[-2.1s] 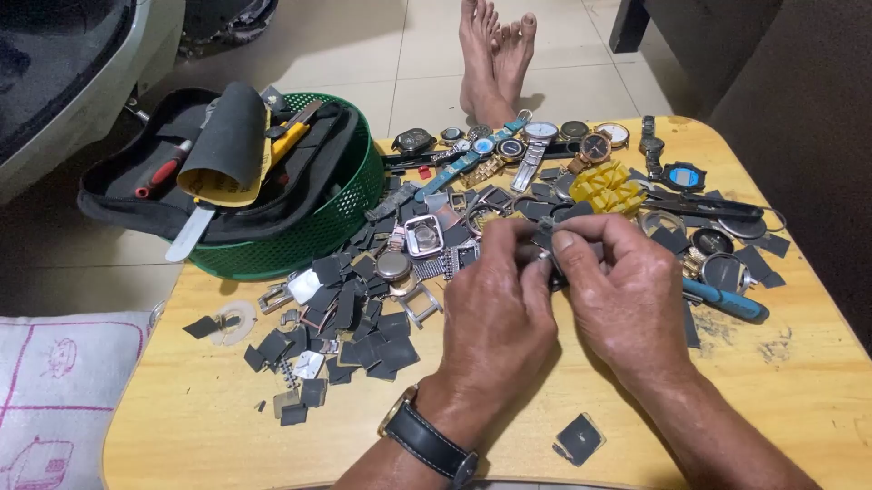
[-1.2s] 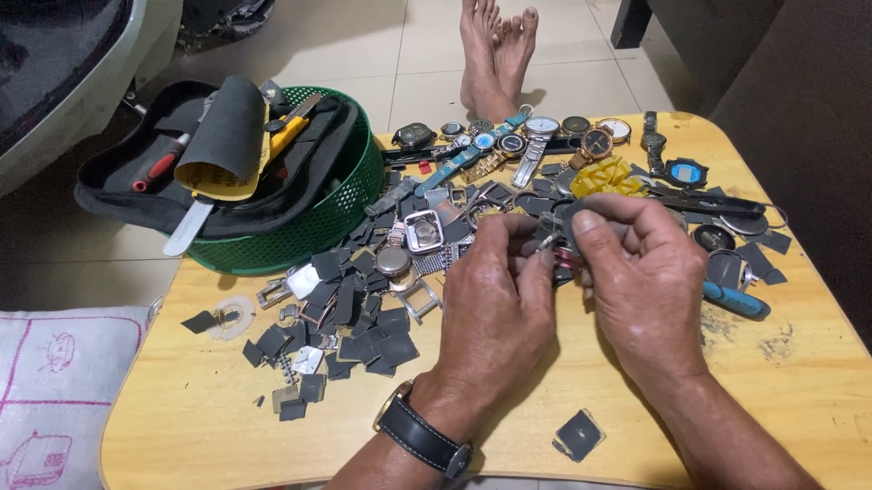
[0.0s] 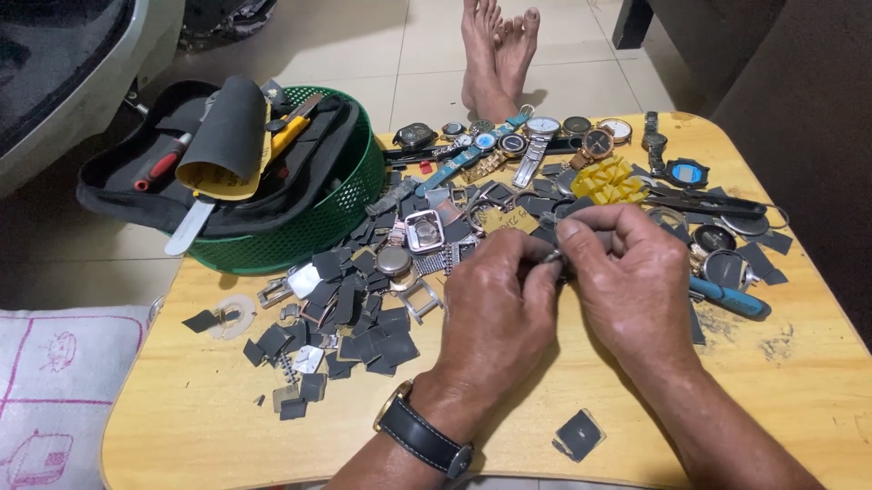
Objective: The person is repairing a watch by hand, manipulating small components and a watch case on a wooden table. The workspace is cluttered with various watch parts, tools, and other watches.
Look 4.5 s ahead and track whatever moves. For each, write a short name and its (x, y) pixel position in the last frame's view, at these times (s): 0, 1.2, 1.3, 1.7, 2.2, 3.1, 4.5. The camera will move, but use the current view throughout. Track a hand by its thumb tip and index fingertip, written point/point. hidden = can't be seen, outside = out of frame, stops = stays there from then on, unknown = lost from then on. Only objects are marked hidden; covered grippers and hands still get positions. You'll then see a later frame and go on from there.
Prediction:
silver watch with metal band: (556, 261) (540, 246) (544, 247) (538, 248) (536, 248) (553, 257) (556, 256)
small dark sandpaper piece: (557, 235) (544, 233) (550, 232) (544, 234) (543, 235) (565, 230) (574, 223)
left hand: (550, 270)/(550, 277) (539, 272)/(535, 221) (551, 276)/(552, 232) (536, 269)/(531, 223) (539, 273)/(534, 223) (536, 270)/(520, 217) (546, 257)/(551, 248)
right hand: (565, 238)/(570, 225) (559, 244)/(559, 231) (561, 241)/(561, 229) (558, 247)/(558, 235) (557, 249)/(557, 240) (573, 238)/(577, 222) (582, 233)/(586, 217)

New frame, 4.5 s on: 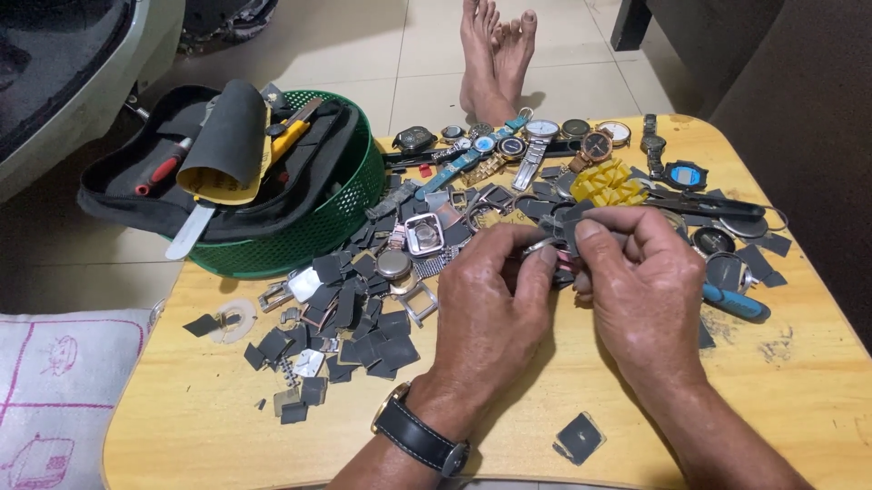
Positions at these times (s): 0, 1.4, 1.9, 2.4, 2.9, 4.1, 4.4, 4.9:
small dark sandpaper piece: (574, 226) (557, 236) stops
left hand: (546, 260)/(551, 251) (547, 265)/(554, 269) (551, 267)/(558, 272) (542, 264)/(549, 264) (540, 264)/(547, 265) (542, 261)/(548, 261) (539, 259)/(545, 267) (531, 264)/(540, 268)
right hand: (582, 236)/(586, 219) (566, 245)/(568, 232) (570, 244)/(571, 234) (565, 248)/(567, 236) (565, 246)/(567, 236) (567, 244)/(569, 233) stops

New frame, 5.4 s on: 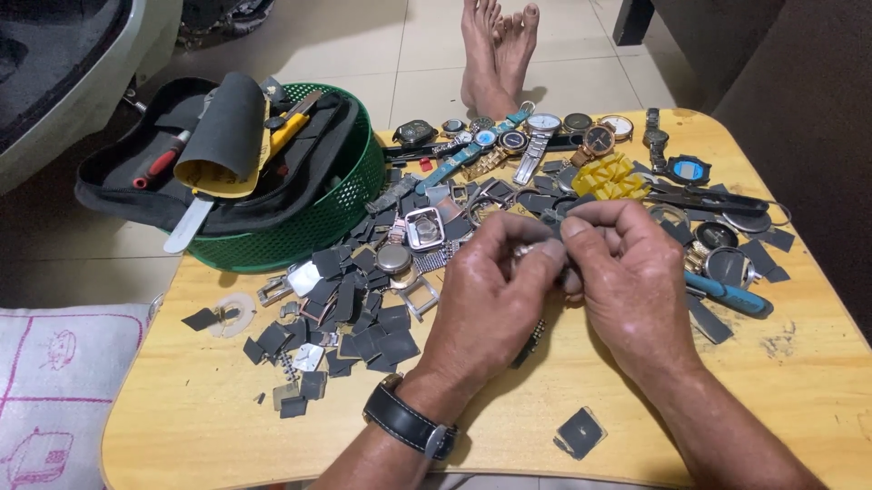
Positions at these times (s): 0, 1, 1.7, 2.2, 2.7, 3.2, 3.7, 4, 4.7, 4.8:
small dark sandpaper piece: (560, 229) (543, 245) (551, 230) (551, 240) (562, 239) (554, 231) (563, 234) (551, 235) (544, 239) (543, 233)
left hand: (554, 253)/(555, 247) (530, 250)/(528, 214) (539, 251)/(544, 244) (534, 248)/(536, 243) (538, 247)/(541, 246) (535, 249)/(540, 242) (540, 250)/(541, 252) (538, 249)/(539, 250) (522, 242)/(528, 243) (523, 240)/(529, 242)
right hand: (570, 237)/(569, 219) (556, 244)/(553, 238) (564, 236)/(568, 215) (563, 242)/(567, 209) (574, 233)/(563, 205) (569, 239)/(554, 214) (571, 239)/(551, 220) (563, 241)/(547, 218) (554, 251)/(552, 209) (555, 243)/(552, 211)

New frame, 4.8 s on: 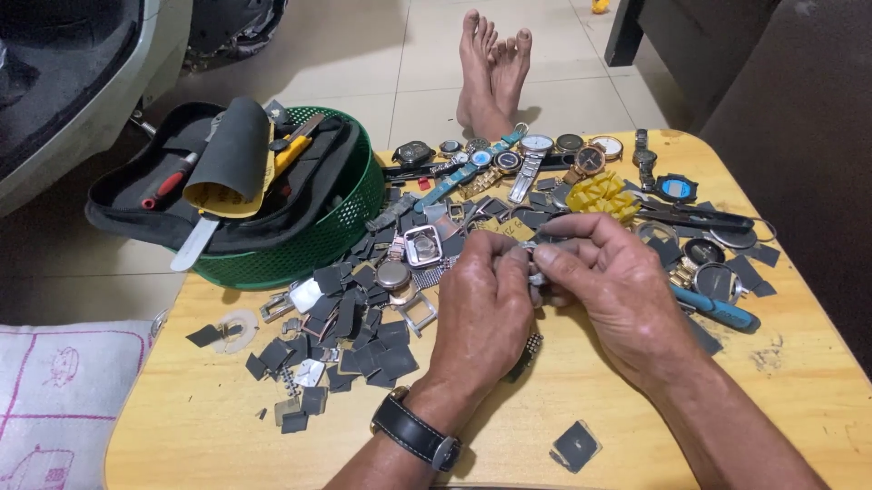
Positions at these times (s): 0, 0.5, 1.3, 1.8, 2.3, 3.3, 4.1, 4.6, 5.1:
left hand: (517, 256)/(523, 257) (521, 258)/(529, 255) (529, 260)/(530, 256) (510, 251)/(513, 242) (526, 259)/(532, 258) (533, 262)/(536, 259) (517, 252)/(523, 257) (519, 254)/(527, 260) (525, 255)/(528, 263)

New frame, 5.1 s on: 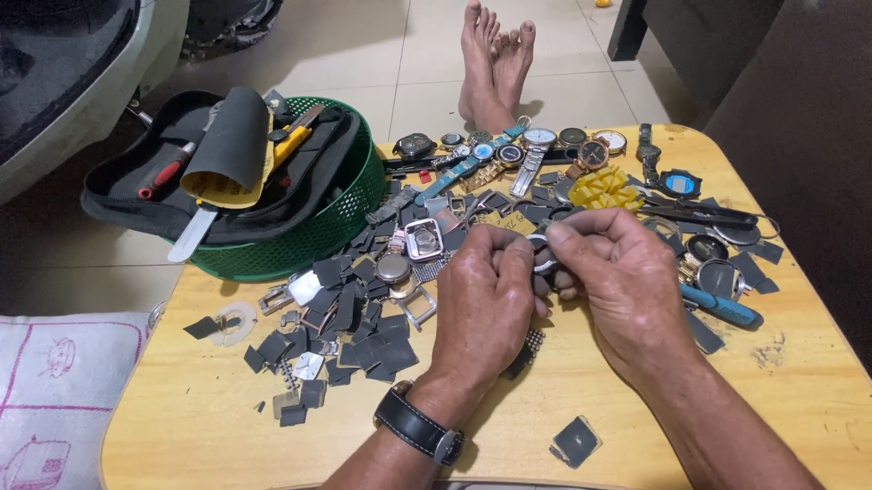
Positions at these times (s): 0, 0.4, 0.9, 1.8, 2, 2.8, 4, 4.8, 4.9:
silver watch with metal band: (542, 255) (550, 261) (547, 263) (556, 269) (553, 267) (545, 264) stops
left hand: (528, 248)/(531, 256) (539, 253)/(544, 258) (533, 252)/(535, 263) (542, 256)/(544, 272) (536, 257)/(544, 269) (529, 253)/(539, 264) stops

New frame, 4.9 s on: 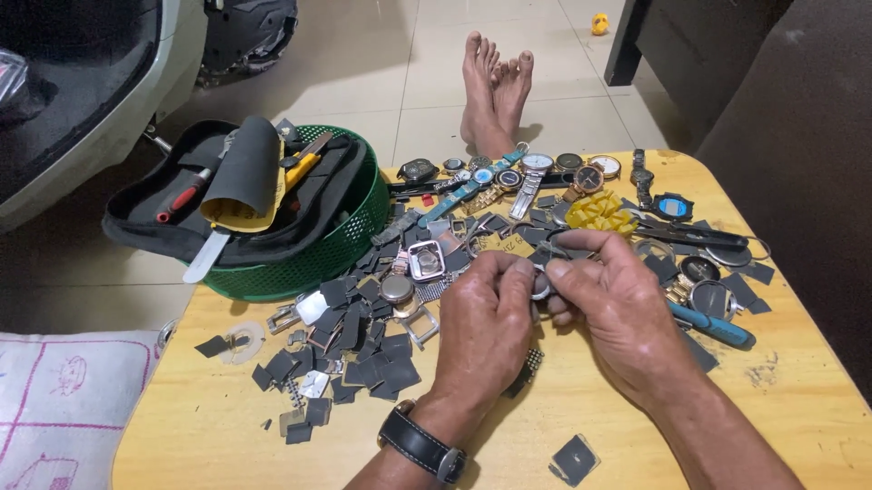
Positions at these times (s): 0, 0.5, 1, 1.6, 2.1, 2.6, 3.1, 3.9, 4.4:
left hand: (525, 269)/(534, 281) (527, 269)/(532, 280) (534, 273)/(541, 286) (527, 267)/(536, 274) (531, 270)/(539, 292) (532, 270)/(535, 292) (536, 273)/(540, 287) (543, 279)/(548, 280) (530, 275)/(538, 275)
right hand: (555, 274)/(558, 238) (554, 276)/(566, 242) (561, 261)/(578, 238) (559, 271)/(570, 237) (564, 268)/(568, 239) (563, 263)/(566, 241) (565, 261)/(568, 238) (564, 260)/(564, 242) (564, 273)/(561, 239)

